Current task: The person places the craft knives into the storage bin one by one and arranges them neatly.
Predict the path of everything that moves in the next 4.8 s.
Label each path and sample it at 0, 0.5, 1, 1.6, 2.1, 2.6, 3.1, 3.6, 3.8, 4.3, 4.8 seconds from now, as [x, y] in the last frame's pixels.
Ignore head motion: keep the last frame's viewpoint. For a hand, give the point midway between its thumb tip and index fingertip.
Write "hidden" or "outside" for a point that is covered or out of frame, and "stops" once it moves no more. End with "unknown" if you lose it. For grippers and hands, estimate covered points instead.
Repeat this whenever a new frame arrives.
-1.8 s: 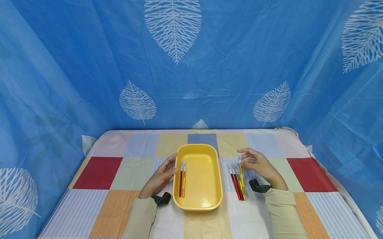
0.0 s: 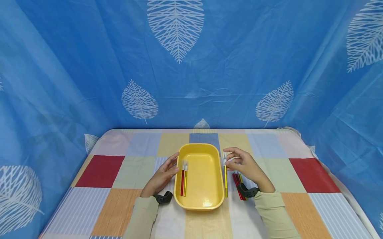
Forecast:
yellow craft knife: [226, 176] [220, 175] [214, 174] [207, 173] [202, 173] [197, 173] [192, 175] [190, 177] stops
right hand: [227, 157] [220, 158] [213, 156] [206, 155] [200, 155] [195, 157] [191, 159] [190, 162] [190, 164] stops

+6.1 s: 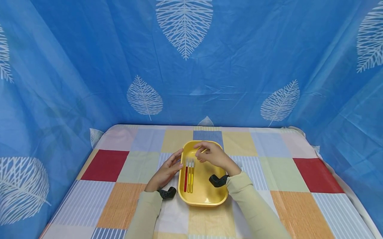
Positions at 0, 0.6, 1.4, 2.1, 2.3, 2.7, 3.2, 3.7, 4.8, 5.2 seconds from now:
right hand: [196, 152] [205, 153] [220, 153] [233, 154] [237, 153] [241, 153] [243, 157] [244, 161] [243, 167] [243, 167]

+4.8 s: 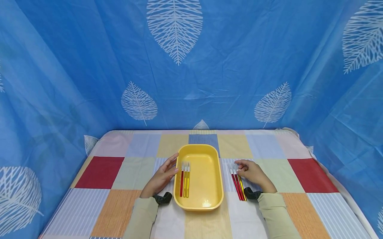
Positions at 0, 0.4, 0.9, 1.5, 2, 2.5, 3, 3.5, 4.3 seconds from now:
yellow craft knife: [241, 183] [242, 183] [242, 183] [241, 180] [238, 178] [235, 178] [233, 178] [227, 179] [213, 175]
right hand: [238, 169] [239, 170] [239, 167] [239, 164] [235, 162] [234, 162] [231, 161] [226, 161] [213, 158]

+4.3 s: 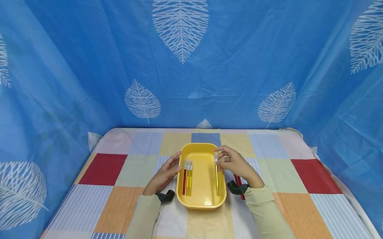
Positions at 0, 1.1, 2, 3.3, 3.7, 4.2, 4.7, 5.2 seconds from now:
yellow craft knife: [217, 175] [203, 174] [196, 176] [194, 178] stops
right hand: [217, 157] [201, 158] [196, 161] [194, 165] [194, 165] [194, 159] [198, 156] [207, 155]

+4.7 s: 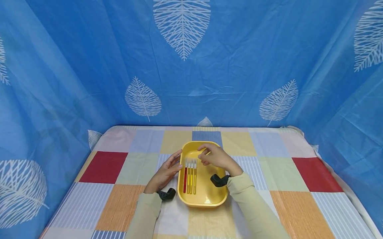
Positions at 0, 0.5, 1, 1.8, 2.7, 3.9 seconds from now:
right hand: [199, 154] [209, 153] [217, 153] [232, 154] [239, 156] [239, 165]

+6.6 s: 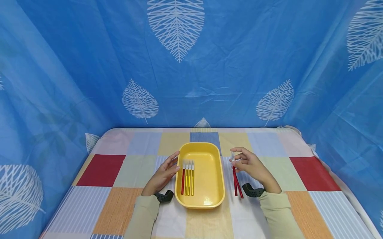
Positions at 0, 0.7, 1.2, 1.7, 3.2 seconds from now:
red craft knife: [235, 176] [226, 177] [218, 174] [211, 172] [197, 176]
right hand: [233, 157] [224, 157] [217, 155] [209, 154] [196, 160]

